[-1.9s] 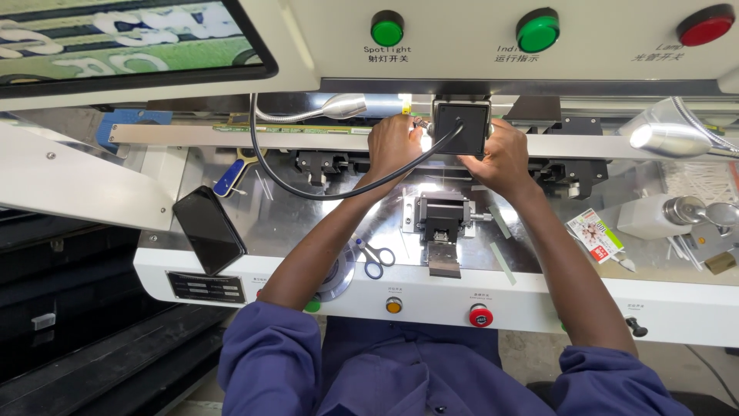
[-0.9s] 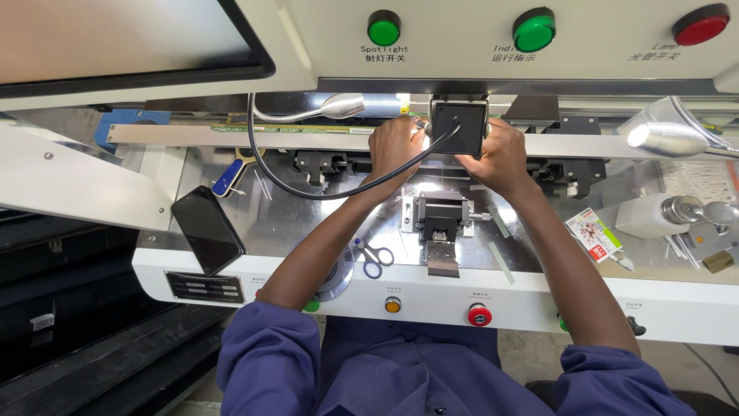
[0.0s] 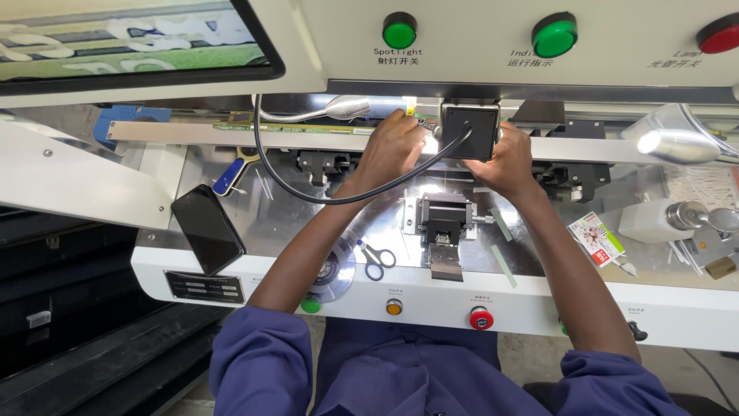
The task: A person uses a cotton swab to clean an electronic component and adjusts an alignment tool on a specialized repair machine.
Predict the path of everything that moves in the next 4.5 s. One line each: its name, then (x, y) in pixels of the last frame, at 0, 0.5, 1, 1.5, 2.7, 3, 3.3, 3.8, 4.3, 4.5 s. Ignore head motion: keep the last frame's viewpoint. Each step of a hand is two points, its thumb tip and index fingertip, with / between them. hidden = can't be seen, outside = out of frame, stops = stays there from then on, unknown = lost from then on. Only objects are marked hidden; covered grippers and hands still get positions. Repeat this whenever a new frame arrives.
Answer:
white cotton swab: (425, 142) (430, 142) (437, 152) (431, 148) (430, 160) stops
right hand: (459, 143)/(489, 162) (458, 145)/(487, 161) (454, 151)/(449, 143) (451, 152)/(448, 147) (458, 140)/(471, 153) (463, 138)/(472, 152) (462, 143)/(476, 154) (468, 145)/(480, 150) (458, 146)/(480, 157) (461, 145)/(483, 157)

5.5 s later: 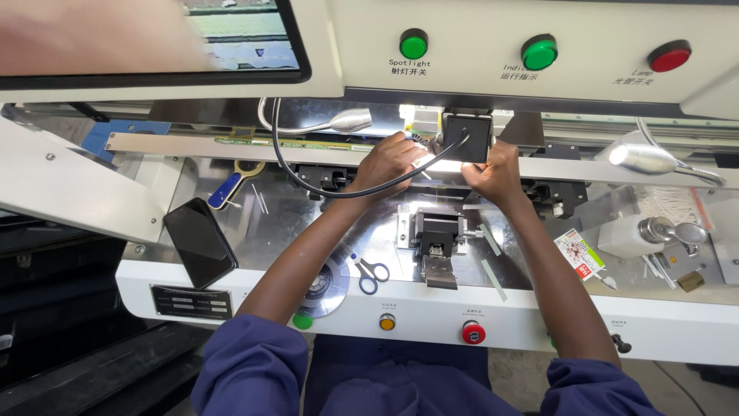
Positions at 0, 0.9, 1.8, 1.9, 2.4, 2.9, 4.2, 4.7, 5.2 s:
white cotton swab: (424, 173) (340, 271) (378, 246) (398, 206) (426, 171) (427, 180) stops
left hand: (413, 162)/(424, 157) (340, 261)/(349, 259) (380, 241)/(382, 239) (393, 201)/(393, 197) (419, 166)/(423, 155) (409, 175)/(426, 154) (410, 168)/(429, 146) stops
right hand: (475, 166)/(489, 180) (478, 157)/(465, 164) (472, 163)/(488, 181) (476, 165)/(493, 180) (462, 161)/(494, 170) (463, 161)/(492, 169) (469, 165)/(481, 181) (464, 162)/(470, 172) (463, 162)/(475, 177)

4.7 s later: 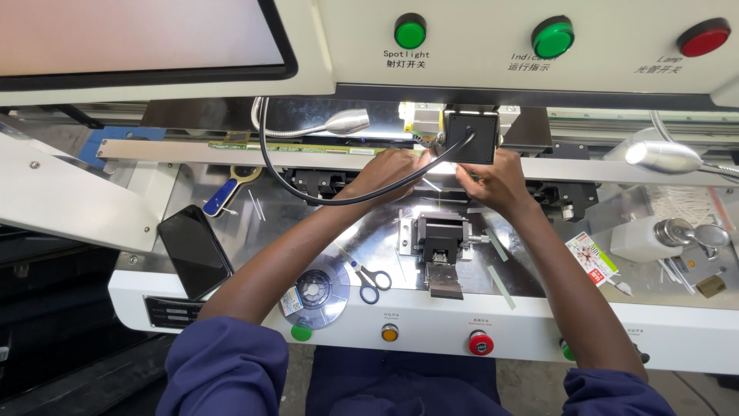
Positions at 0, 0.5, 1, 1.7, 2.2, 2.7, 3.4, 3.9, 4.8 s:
white cotton swab: (431, 184) (431, 186) (430, 186) (404, 213) (375, 344) (378, 328) (377, 348) (417, 191) (425, 190)
left hand: (411, 178)/(428, 152) (411, 176)/(427, 152) (411, 175)/(428, 153) (397, 204)/(410, 187) (385, 340)/(374, 341) (384, 329)/(377, 331) (385, 350)/(376, 343) (405, 178)/(418, 161) (415, 174)/(429, 160)
right hand: (464, 168)/(470, 178) (463, 168)/(475, 183) (465, 167)/(473, 182) (473, 159)/(479, 170) (489, 160)/(477, 174) (486, 158)/(475, 177) (486, 157)/(478, 169) (480, 171)/(493, 173) (468, 174)/(479, 174)

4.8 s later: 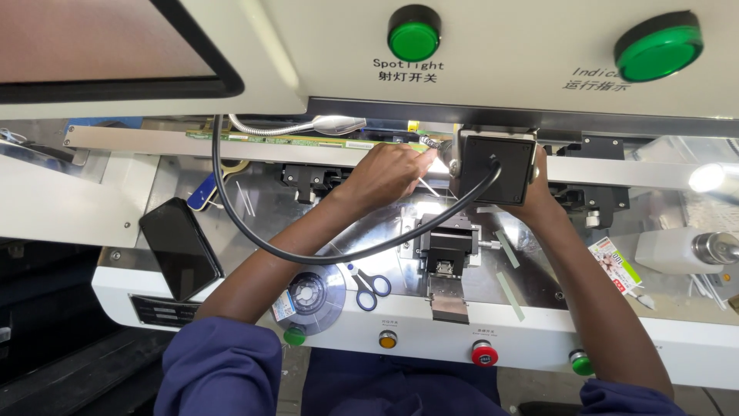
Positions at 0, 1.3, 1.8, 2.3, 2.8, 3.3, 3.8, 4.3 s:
white cotton swab: (428, 187) (430, 193) (428, 188) (426, 185) (382, 339) (378, 329) (374, 356) (372, 355)
left hand: (418, 169)/(434, 154) (413, 174)/(433, 149) (412, 170)/(433, 145) (418, 173)/(425, 158) (390, 341)/(380, 333) (386, 336)/(374, 333) (389, 354)/(377, 358) (392, 350)/(376, 359)
right hand: (479, 171)/(490, 171) (468, 173)/(484, 169) (481, 166)/(493, 184) (504, 149)/(523, 171) (516, 133)/(500, 144) (512, 131)/(495, 144) (518, 136)/(529, 171) (524, 138)/(532, 164)

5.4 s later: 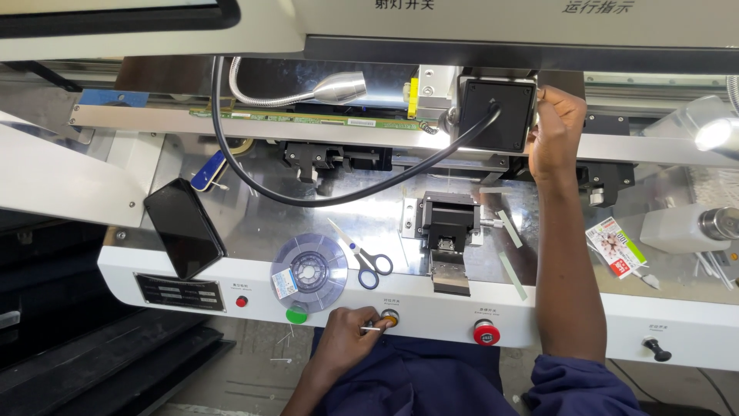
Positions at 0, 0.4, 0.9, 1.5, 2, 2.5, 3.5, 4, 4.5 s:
white cotton swab: (372, 329) (372, 330) (371, 331) (371, 330) (371, 331) (370, 330) (373, 326) (366, 322) (291, 127)
left hand: (392, 321)/(376, 332) (391, 321)/(375, 333) (392, 322)/(376, 332) (390, 322)/(374, 333) (391, 322)/(377, 331) (390, 322)/(375, 332) (390, 318)/(375, 331) (379, 315)/(364, 334) (281, 120)/(296, 87)
right hand: (535, 105)/(546, 128) (535, 106)/(548, 129) (536, 107)/(546, 128) (534, 107)/(546, 129) (536, 112)/(545, 129) (536, 112)/(542, 129) (530, 112)/(530, 125) (532, 106)/(543, 123) (548, 95)/(561, 72)

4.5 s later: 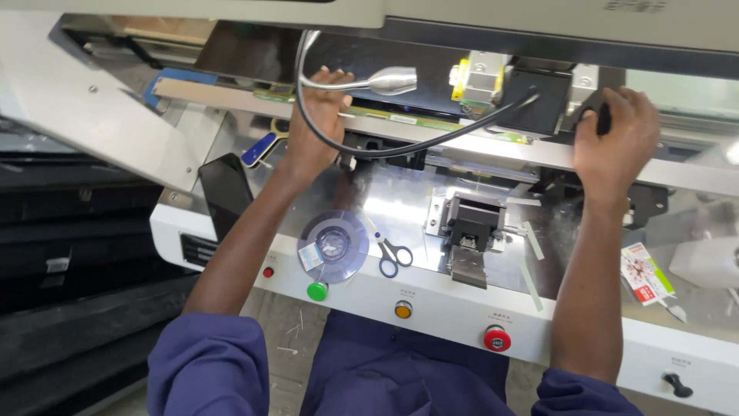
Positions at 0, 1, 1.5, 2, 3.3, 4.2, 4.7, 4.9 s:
white cotton swab: (344, 114) (359, 94) (360, 93) (361, 96) (390, 307) hidden hidden (377, 299)
left hand: (336, 107)/(355, 79) (362, 91)/(364, 61) (363, 91)/(366, 60) (362, 91)/(364, 60) (419, 311)/(404, 318) (392, 294)/(391, 287) (382, 281)/(379, 280) (390, 298)/(383, 299)
right hand: (591, 112)/(607, 91) (580, 114)/(591, 96) (582, 114)/(593, 95) (584, 114)/(598, 95) unknown

